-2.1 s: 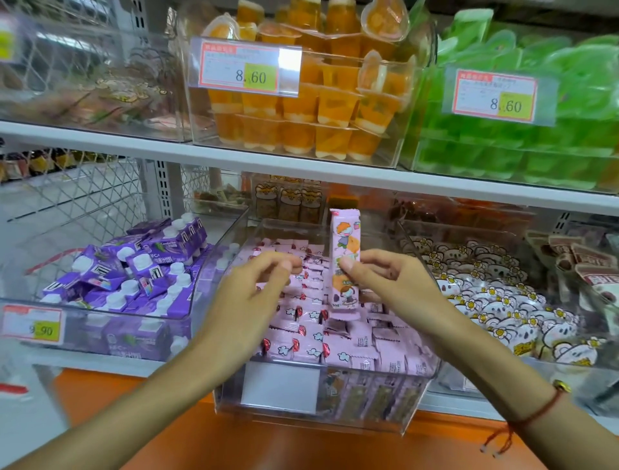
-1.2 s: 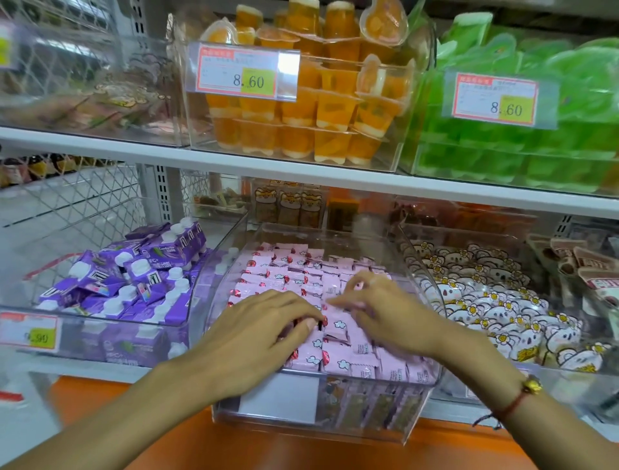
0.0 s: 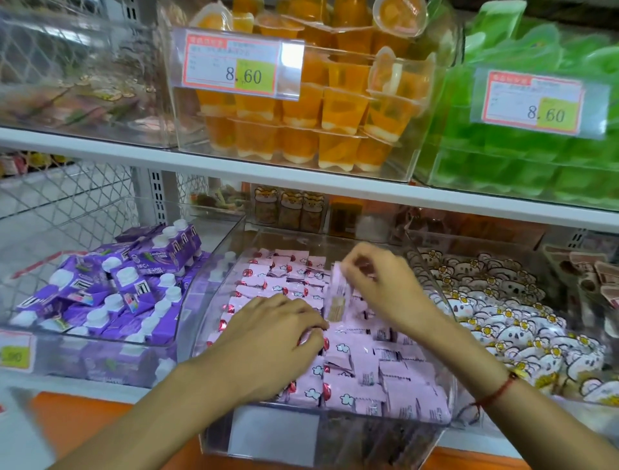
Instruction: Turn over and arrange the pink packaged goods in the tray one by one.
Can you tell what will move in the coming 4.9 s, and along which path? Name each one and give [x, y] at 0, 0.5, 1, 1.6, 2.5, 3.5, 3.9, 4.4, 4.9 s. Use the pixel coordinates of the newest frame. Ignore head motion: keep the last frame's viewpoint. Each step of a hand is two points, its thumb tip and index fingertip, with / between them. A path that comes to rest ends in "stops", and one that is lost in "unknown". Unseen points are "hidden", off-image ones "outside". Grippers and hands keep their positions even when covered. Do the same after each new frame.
pink snack packet: [338, 294] [340, 282] [345, 280] [344, 281] [336, 310] hidden hidden hidden hidden
pink snack packet: hidden hidden hidden hidden hidden [348, 271] [340, 291] [324, 273] [326, 281]
left hand: [324, 320]/[334, 312] [314, 292]/[316, 278] [309, 292]/[315, 285] [319, 342]/[336, 306] [311, 315]/[329, 293] [321, 306]/[336, 294] [314, 297]/[330, 284] [298, 262]/[311, 278] [297, 263]/[324, 257]
right hand: [339, 262]/[338, 270] [385, 256]/[368, 268] [336, 308]/[348, 277] [330, 281]/[353, 250] [352, 300]/[329, 297] [364, 244]/[368, 246] [373, 267]/[370, 266] [382, 242]/[379, 235] [333, 300]/[330, 265]

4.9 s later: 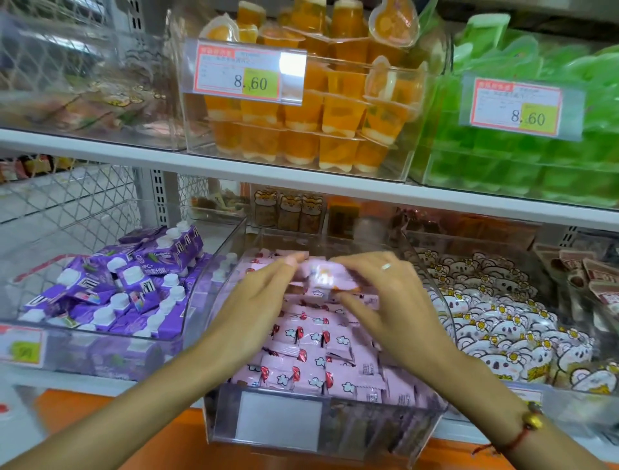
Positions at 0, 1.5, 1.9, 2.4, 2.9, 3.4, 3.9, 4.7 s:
pink snack packet: [327, 275] [329, 299] hidden hidden hidden hidden hidden hidden
pink snack packet: hidden hidden hidden [335, 277] [362, 257] [323, 278] [374, 241] [332, 281]
left hand: [299, 258]/[324, 253] [314, 312]/[319, 289] [327, 298]/[336, 281] [326, 297]/[335, 282] [325, 276]/[323, 251] [309, 263]/[320, 272] [313, 287]/[319, 275] [314, 304]/[324, 288]
right hand: [334, 295]/[330, 261] [341, 290]/[322, 287] [342, 270]/[334, 270] [328, 272]/[330, 279] [403, 229]/[397, 236] [353, 256]/[356, 223] [361, 254]/[380, 232] [329, 281]/[327, 273]

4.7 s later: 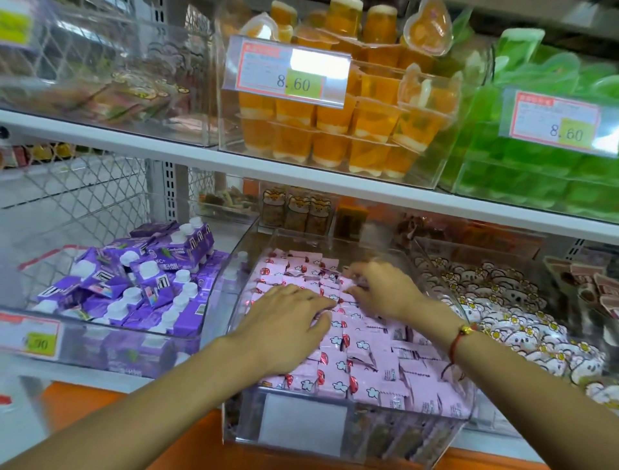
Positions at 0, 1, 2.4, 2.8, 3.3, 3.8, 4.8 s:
pink snack packet: hidden hidden [364, 269] [368, 249] [364, 252] [343, 281] hidden
left hand: [334, 307]/[341, 292] [349, 278]/[344, 277] [336, 229]/[338, 238] [348, 239]/[340, 244] [329, 289]/[324, 274] [327, 291]/[323, 275] [384, 386]/[383, 369]
right hand: [345, 285]/[342, 276] [348, 298]/[344, 286] [381, 265]/[370, 259] [409, 235]/[378, 246] [371, 247]/[377, 230] [349, 281]/[335, 271] [383, 387]/[383, 379]

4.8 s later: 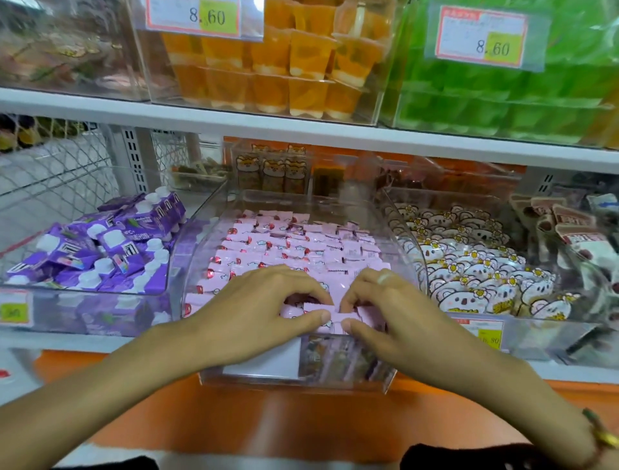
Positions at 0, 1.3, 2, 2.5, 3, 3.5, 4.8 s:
pink snack packet: [339, 321] [345, 321] [359, 282] [349, 237] [362, 243] [386, 237] [340, 329]
left hand: [334, 314]/[336, 302] [341, 320]/[338, 297] [324, 315]/[322, 313] [329, 242]/[346, 256] [320, 220]/[331, 239] [337, 297]/[331, 255] [323, 306]/[328, 288]
right hand: [335, 317]/[336, 311] [370, 310]/[350, 307] [383, 228]/[380, 238] [404, 207]/[382, 214] [371, 241]/[362, 229] [369, 243]/[391, 222] [344, 298]/[336, 293]

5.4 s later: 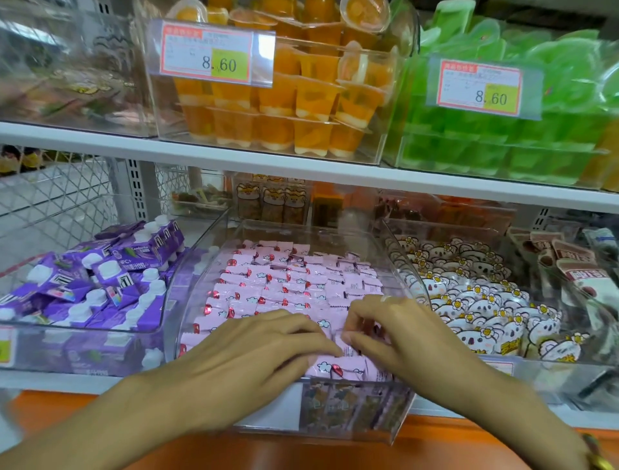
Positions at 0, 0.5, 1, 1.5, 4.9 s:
pink snack packet: [346, 343] [371, 288] [332, 280] [350, 276] hidden
right hand: [336, 331]/[349, 336] [400, 244]/[395, 254] [392, 246]/[376, 265] [367, 282]/[369, 261] [388, 233]/[389, 240]

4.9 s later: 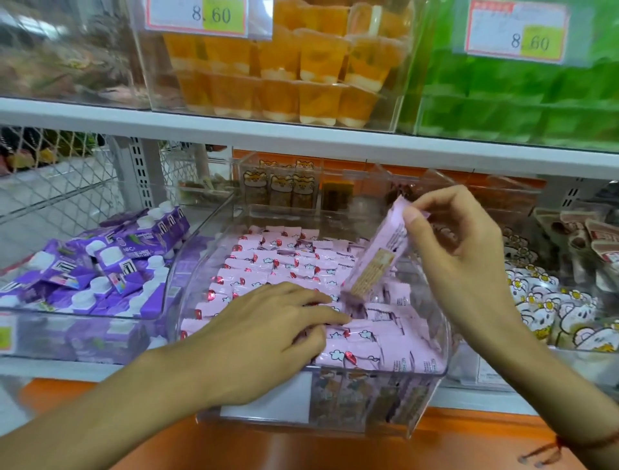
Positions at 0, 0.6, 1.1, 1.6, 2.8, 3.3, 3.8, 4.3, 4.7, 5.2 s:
pink snack packet: [379, 252] [356, 252] [356, 254] [376, 249] [354, 294] hidden hidden hidden hidden hidden
pink snack packet: hidden hidden hidden hidden hidden [351, 282] [377, 229] [336, 249] [370, 227] [373, 233]
left hand: [337, 319]/[359, 306] [321, 240]/[326, 285] [294, 213]/[322, 240] [334, 307]/[352, 290] [331, 308]/[355, 288] [327, 309]/[351, 292] [346, 280]/[325, 221] [310, 226]/[319, 264] [314, 254]/[328, 257] [331, 303]/[346, 273]
right hand: [405, 207]/[407, 216] [419, 204]/[408, 210] [360, 263]/[354, 232] [371, 250]/[389, 229] [340, 294]/[343, 285] [351, 266]/[357, 276] [430, 191]/[411, 201] [333, 263]/[328, 202] [365, 222]/[357, 219] [373, 225]/[391, 188]

